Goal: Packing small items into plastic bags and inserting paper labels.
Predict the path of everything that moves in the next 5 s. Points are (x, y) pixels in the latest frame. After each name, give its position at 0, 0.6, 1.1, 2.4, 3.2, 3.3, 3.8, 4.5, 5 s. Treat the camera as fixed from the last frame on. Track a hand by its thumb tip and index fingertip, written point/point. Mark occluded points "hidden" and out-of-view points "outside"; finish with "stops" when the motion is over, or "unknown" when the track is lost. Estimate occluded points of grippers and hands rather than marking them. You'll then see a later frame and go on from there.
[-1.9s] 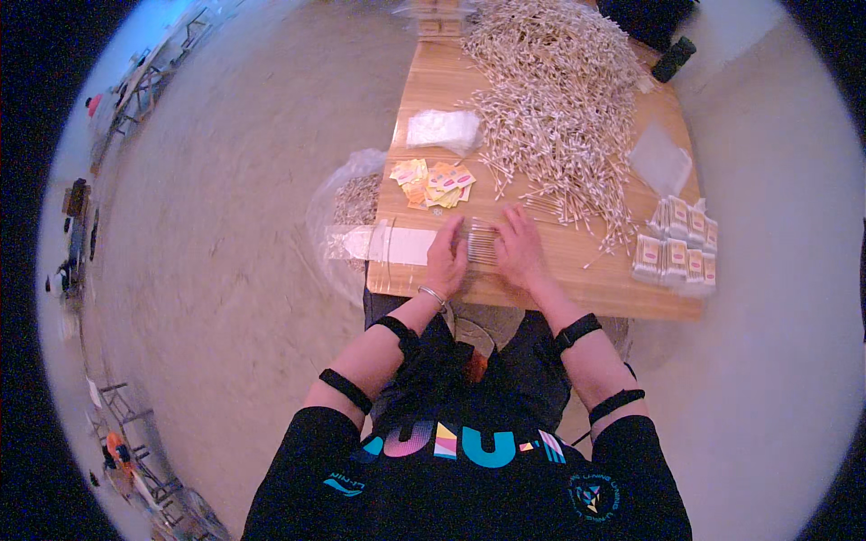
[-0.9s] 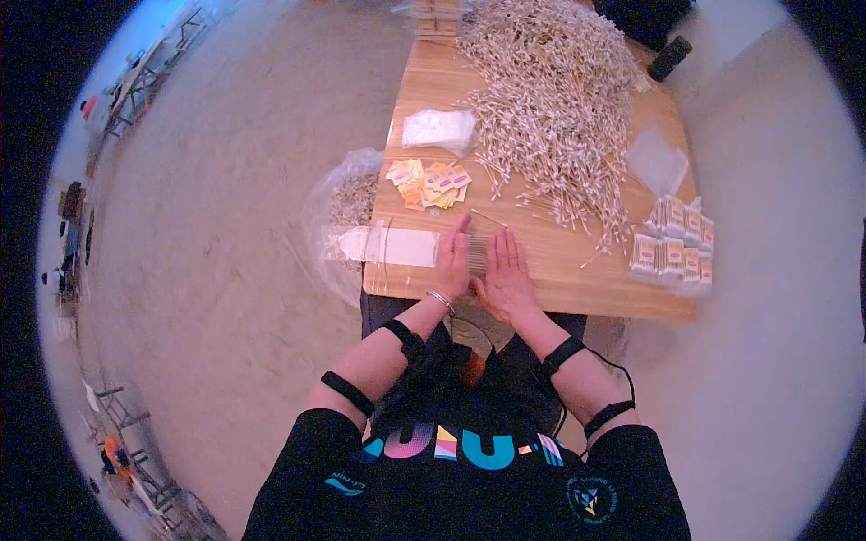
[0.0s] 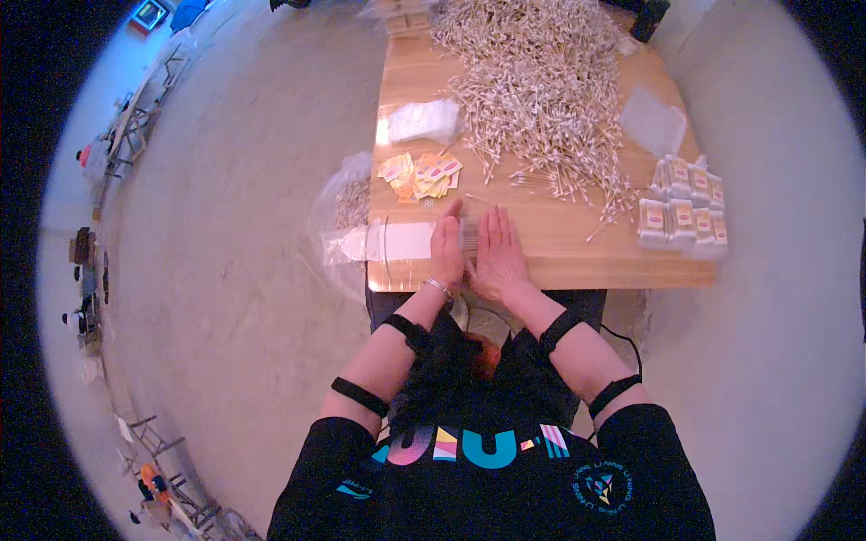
bunch of cotton swabs: (472, 237) (470, 238) (470, 236) (471, 238) (473, 237) (474, 235) (472, 242) (426, 237) (413, 236)
left hand: (448, 215)/(457, 202) (468, 260)/(462, 232) (481, 280)/(474, 244) (484, 268)/(471, 231) (478, 255)/(469, 227) (475, 253)/(469, 225) (467, 252)/(461, 223) (410, 224)/(410, 208) (394, 222)/(399, 209)

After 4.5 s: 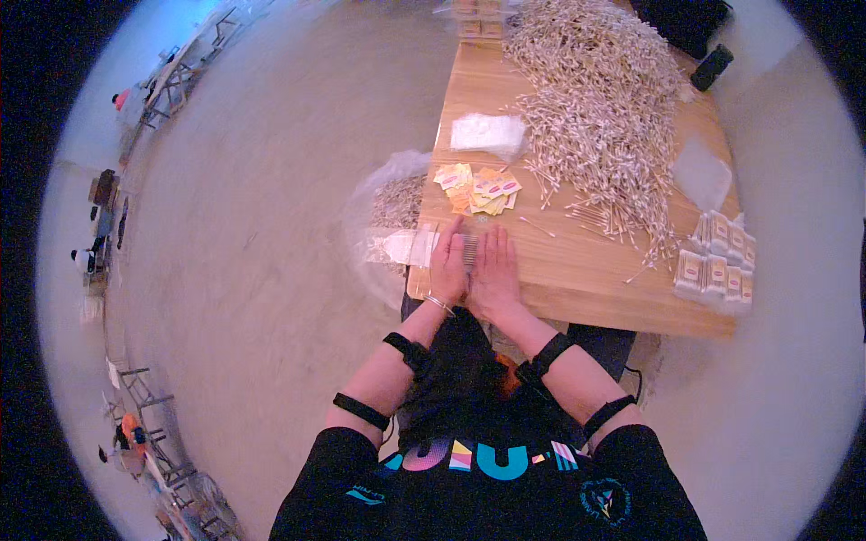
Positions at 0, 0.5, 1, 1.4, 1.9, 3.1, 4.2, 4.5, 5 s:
bunch of cotton swabs: (471, 250) (457, 248) (443, 249) (433, 248) (414, 248) (425, 251) stops
small clear plastic bag: (387, 246) (387, 246) (411, 245) (414, 247) (405, 248) (422, 251) stops
yellow paper label: hidden hidden hidden hidden hidden (504, 189) (441, 242) (434, 243) (431, 246)
left hand: (458, 235)/(459, 218) (442, 231)/(448, 217) (408, 262)/(412, 222) (414, 261)/(417, 227) (405, 262)/(399, 219) (410, 236)/(413, 245) (410, 232)/(409, 242) stops
right hand: (471, 272)/(486, 235) (457, 271)/(472, 234) (441, 269)/(464, 230) (428, 268)/(453, 229) (408, 272)/(431, 231) (515, 203)/(520, 185) (450, 243)/(455, 238) (443, 243)/(452, 247) (434, 247)/(445, 255)

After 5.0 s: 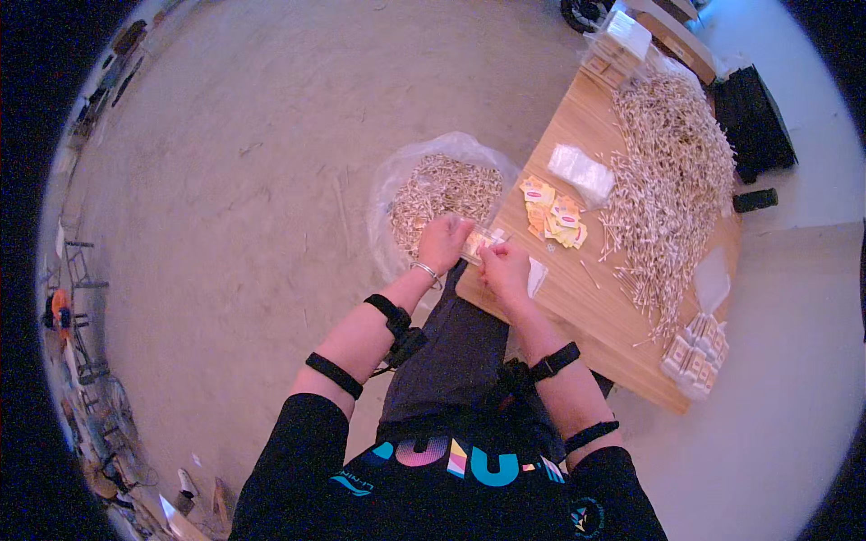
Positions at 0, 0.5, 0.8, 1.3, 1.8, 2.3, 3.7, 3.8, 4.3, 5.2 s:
yellow paper label: (480, 246) (476, 247) (477, 245) (472, 244) stops
left hand: (471, 224)/(460, 232) (469, 223)/(459, 232) (468, 223)/(459, 233) (461, 220)/(455, 229) (453, 219)/(442, 229) (541, 280)/(555, 268) (559, 298)/(566, 291) (561, 296)/(572, 286) (561, 299)/(566, 293) (567, 291)/(573, 286)
right hand: (480, 248)/(485, 258) (480, 259)/(512, 235) (458, 271)/(502, 237) (451, 267)/(497, 236) (476, 266)/(512, 236) (560, 286)/(564, 277) (598, 298)/(602, 283) (590, 293)/(594, 277) (607, 284)/(611, 269) (591, 308)/(609, 288)

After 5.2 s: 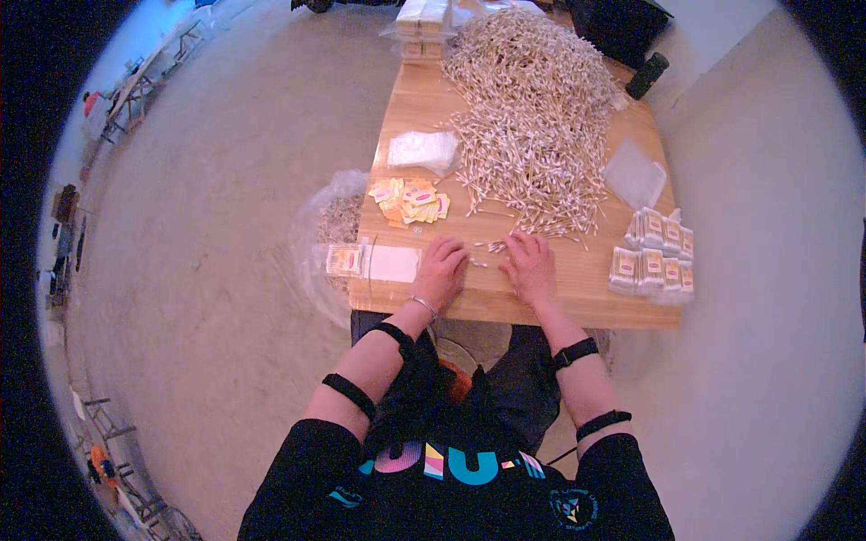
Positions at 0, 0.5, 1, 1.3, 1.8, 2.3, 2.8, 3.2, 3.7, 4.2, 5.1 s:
bunch of cotton swabs: (474, 260) (477, 267) (473, 259) (475, 258) (478, 257) (469, 257) (470, 258) (454, 269) (477, 261) stops
left hand: (465, 261)/(467, 253) (469, 271)/(471, 264) (474, 271)/(467, 238) (473, 266)/(464, 235) (474, 271)/(469, 246) (476, 272)/(461, 233) (459, 263)/(456, 233) (440, 249)/(440, 228) (471, 267)/(467, 243) (472, 273)/(467, 245) (474, 266)/(461, 235)
right hand: (505, 266)/(510, 239) (502, 242)/(502, 234) (510, 265)/(517, 251) (529, 274)/(531, 270) (492, 235)/(490, 227) (479, 243)/(476, 237) (478, 261)/(489, 234) (452, 292)/(470, 252) (524, 255)/(527, 233) (519, 241)/(520, 236) (497, 248)/(498, 244)

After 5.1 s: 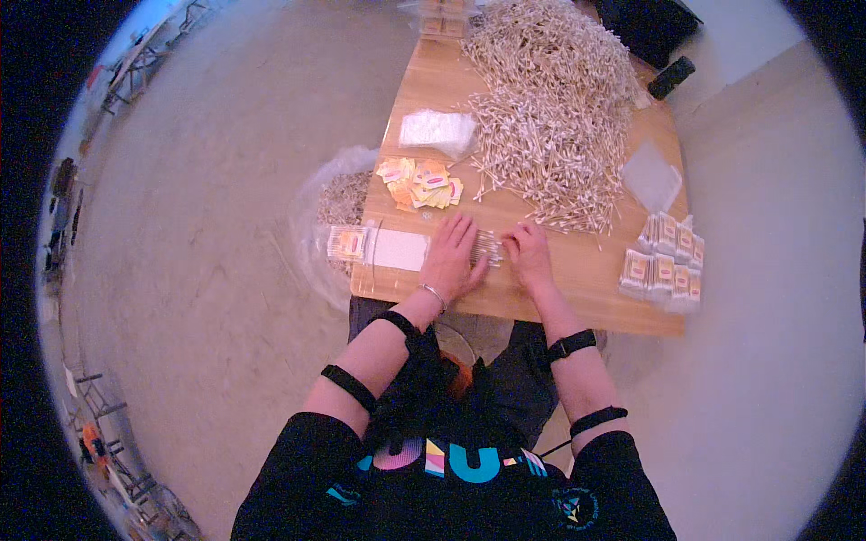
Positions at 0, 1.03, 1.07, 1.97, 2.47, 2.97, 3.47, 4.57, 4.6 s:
bunch of cotton swabs: (487, 248) (461, 246) (460, 247) (457, 250) (458, 246) (467, 250) (463, 254) stops
left hand: (484, 257)/(472, 223) (440, 222)/(446, 209) (439, 222)/(445, 208) (436, 219)/(448, 208) (435, 219)/(448, 208) (438, 221)/(449, 209) (437, 220)/(449, 209) (444, 225)/(452, 212) (443, 225)/(451, 212)
right hand: (507, 238)/(509, 234) (478, 240)/(485, 213) (476, 243)/(480, 218) (452, 275)/(474, 234) (453, 267)/(474, 230) (494, 240)/(493, 219) (480, 252)/(480, 233) (477, 238)/(493, 214) (475, 238)/(491, 213)

